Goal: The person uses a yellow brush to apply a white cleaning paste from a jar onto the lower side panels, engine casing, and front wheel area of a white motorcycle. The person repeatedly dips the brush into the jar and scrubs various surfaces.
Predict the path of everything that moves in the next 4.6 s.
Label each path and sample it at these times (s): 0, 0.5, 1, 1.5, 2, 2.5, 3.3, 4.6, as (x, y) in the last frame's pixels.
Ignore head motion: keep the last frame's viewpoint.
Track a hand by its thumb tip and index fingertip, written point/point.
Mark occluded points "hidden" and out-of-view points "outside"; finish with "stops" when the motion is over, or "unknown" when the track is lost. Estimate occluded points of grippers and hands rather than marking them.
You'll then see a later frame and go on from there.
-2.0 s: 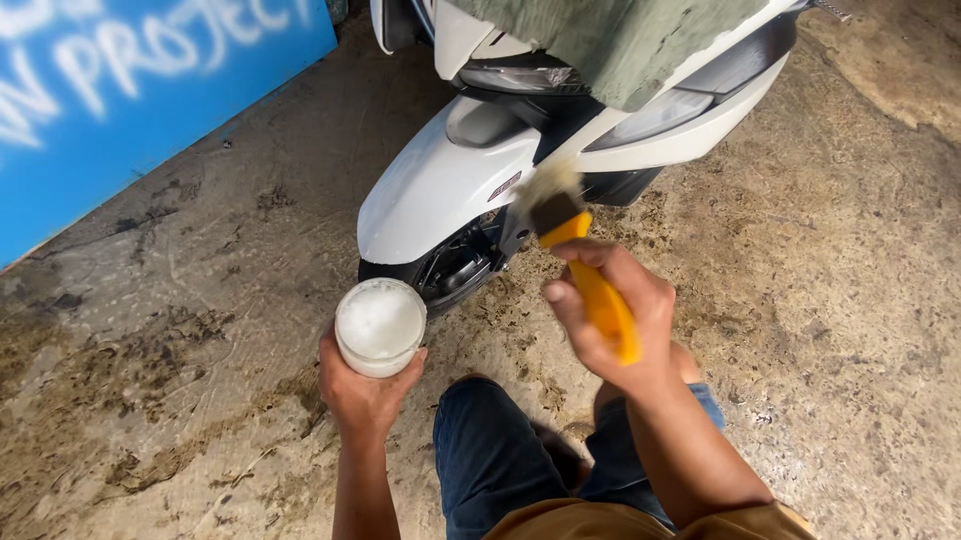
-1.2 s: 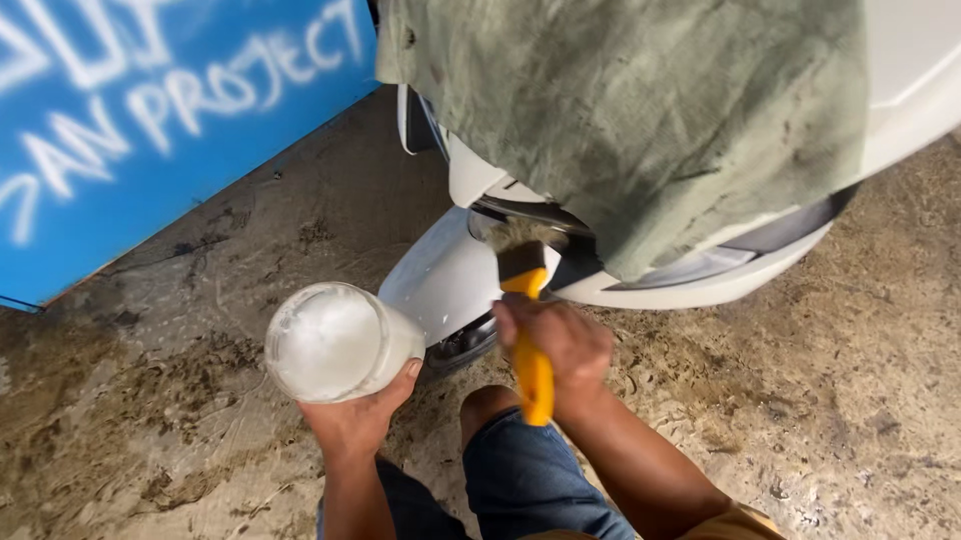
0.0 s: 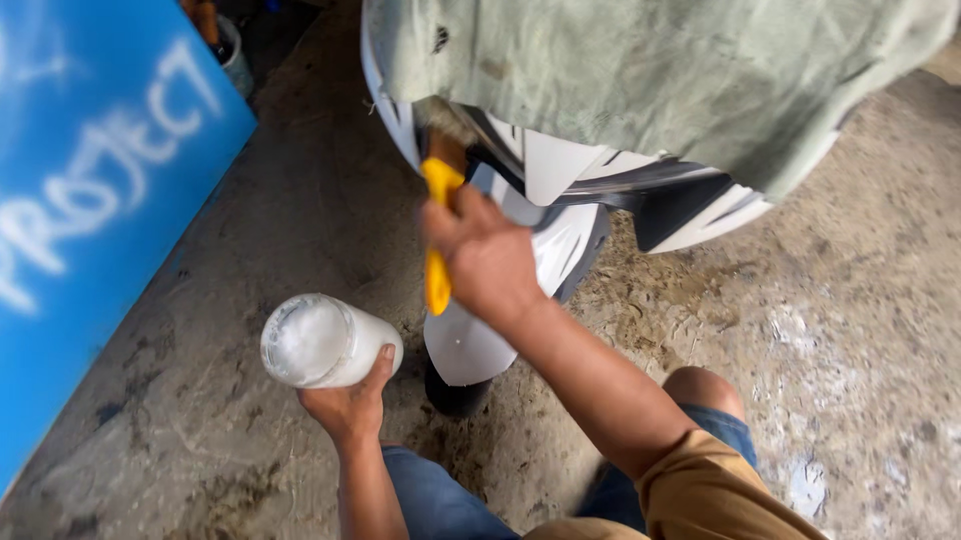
clear jar of white cleaning paste: (329, 342) (360, 324) (358, 319) (263, 363) (312, 317) (336, 263) (399, 190) (459, 187)
yellow-handled brush: (441, 202) (691, 240) (655, 285) (395, 318) (401, 291) (471, 302) (500, 187) (550, 187)
left hand: (389, 350)/(331, 331) (418, 331)/(352, 306) (413, 320)/(358, 304) (326, 351)/(248, 348) (376, 313)/(301, 301) (396, 271)/(334, 247) (440, 215)/(418, 187) (469, 218)/(439, 166)
right hand: (437, 248)/(428, 224) (657, 236)/(661, 237) (620, 296)/(630, 292) (410, 343)/(396, 327) (401, 313)/(394, 304) (482, 318)/(481, 313) (479, 192)/(489, 188) (545, 182)/(546, 189)

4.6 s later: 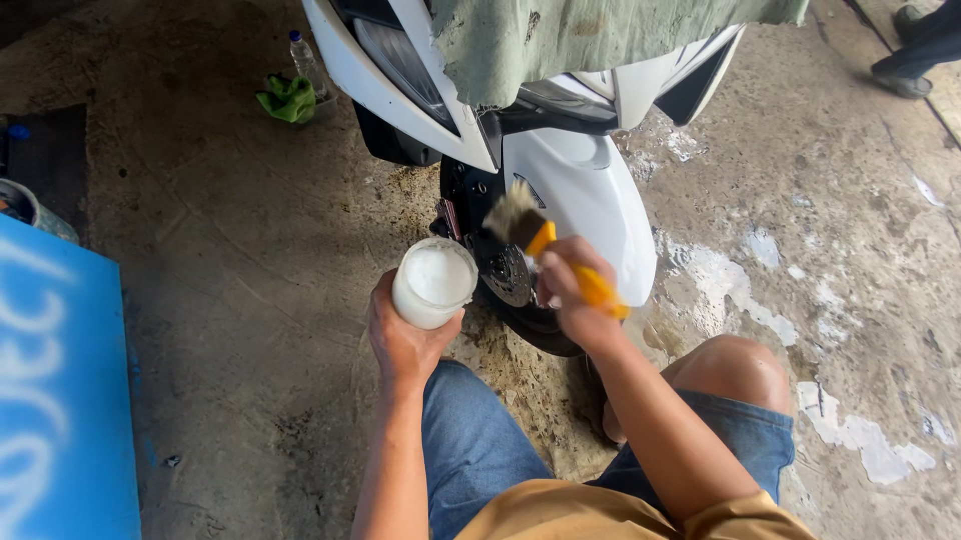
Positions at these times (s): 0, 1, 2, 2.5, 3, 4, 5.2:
clear jar of white cleaning paste: (434, 282) (396, 291) (394, 306) (385, 312) (384, 307) (378, 338) (130, 267)
yellow-handled brush: (554, 252) (476, 284) (493, 257) (465, 224) (491, 313) (495, 270) (306, 203)
left hand: (459, 308)/(400, 270) (449, 308)/(389, 276) (446, 327)/(403, 297) (439, 332)/(395, 301) (437, 328)/(392, 297) (413, 361)/(341, 319) (188, 304)/(106, 260)
right hand: (549, 250)/(547, 254) (470, 290)/(472, 281) (481, 265)/(492, 255) (450, 216)/(455, 198) (491, 323)/(477, 306) (497, 271)/(472, 255) (295, 222)/(296, 205)

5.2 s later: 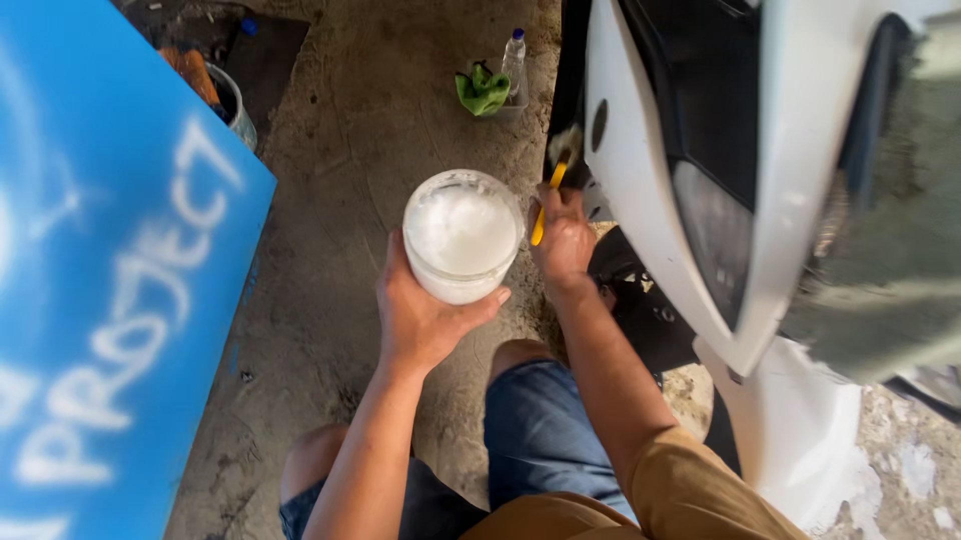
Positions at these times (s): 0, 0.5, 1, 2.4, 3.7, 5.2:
clear jar of white cleaning paste: (463, 237) (473, 149) (471, 99) (521, 88) (534, 104) (528, 167)
yellow-handled brush: (553, 186) (546, 166) (547, 73) (613, 103) hidden hidden
left hand: (506, 290)/(440, 222) (503, 190)/(462, 136) (491, 134)/(466, 83) (534, 123)/(514, 77) (546, 138)/(530, 94) (538, 202)/(540, 158)
right hand: (534, 201)/(541, 185) (538, 178)/(543, 163) (533, 112)/(532, 85) (603, 105)/(604, 105) (654, 114)/(638, 106) (710, 211)/(693, 178)

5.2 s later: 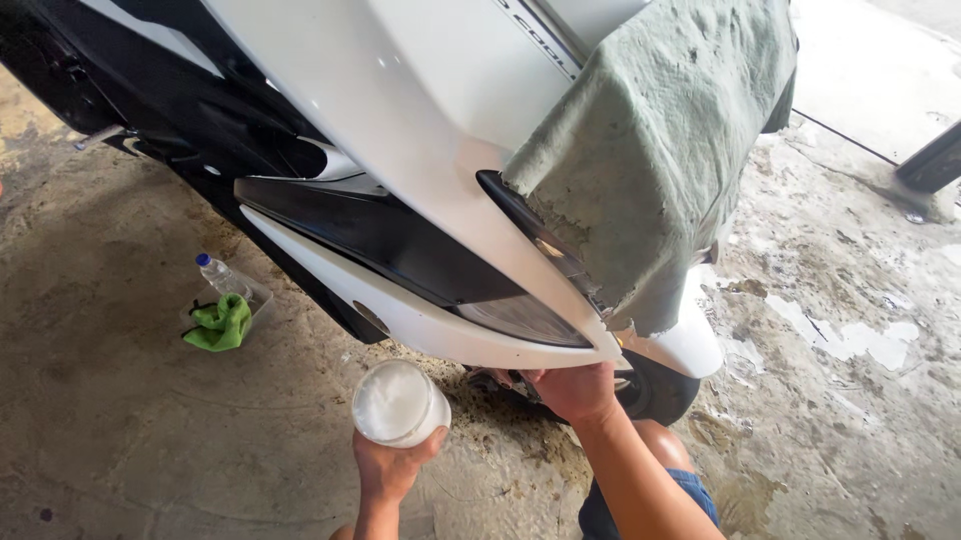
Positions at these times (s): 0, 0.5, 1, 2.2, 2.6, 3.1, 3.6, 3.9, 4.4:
clear jar of white cleaning paste: (399, 405) (437, 392) (473, 392) (208, 202) hidden hidden hidden hidden hidden
yellow-handled brush: hidden (645, 346) (645, 401) (615, 80) outside hidden hidden hidden outside
left hand: (441, 429)/(401, 384) (487, 415)/(443, 372) (511, 411)/(433, 368) (393, 188)/(192, 131) unknown
right hand: (587, 313)/(549, 301) (644, 345)/(619, 345) (660, 441)/(646, 429) (593, 110)/(550, 44) unknown

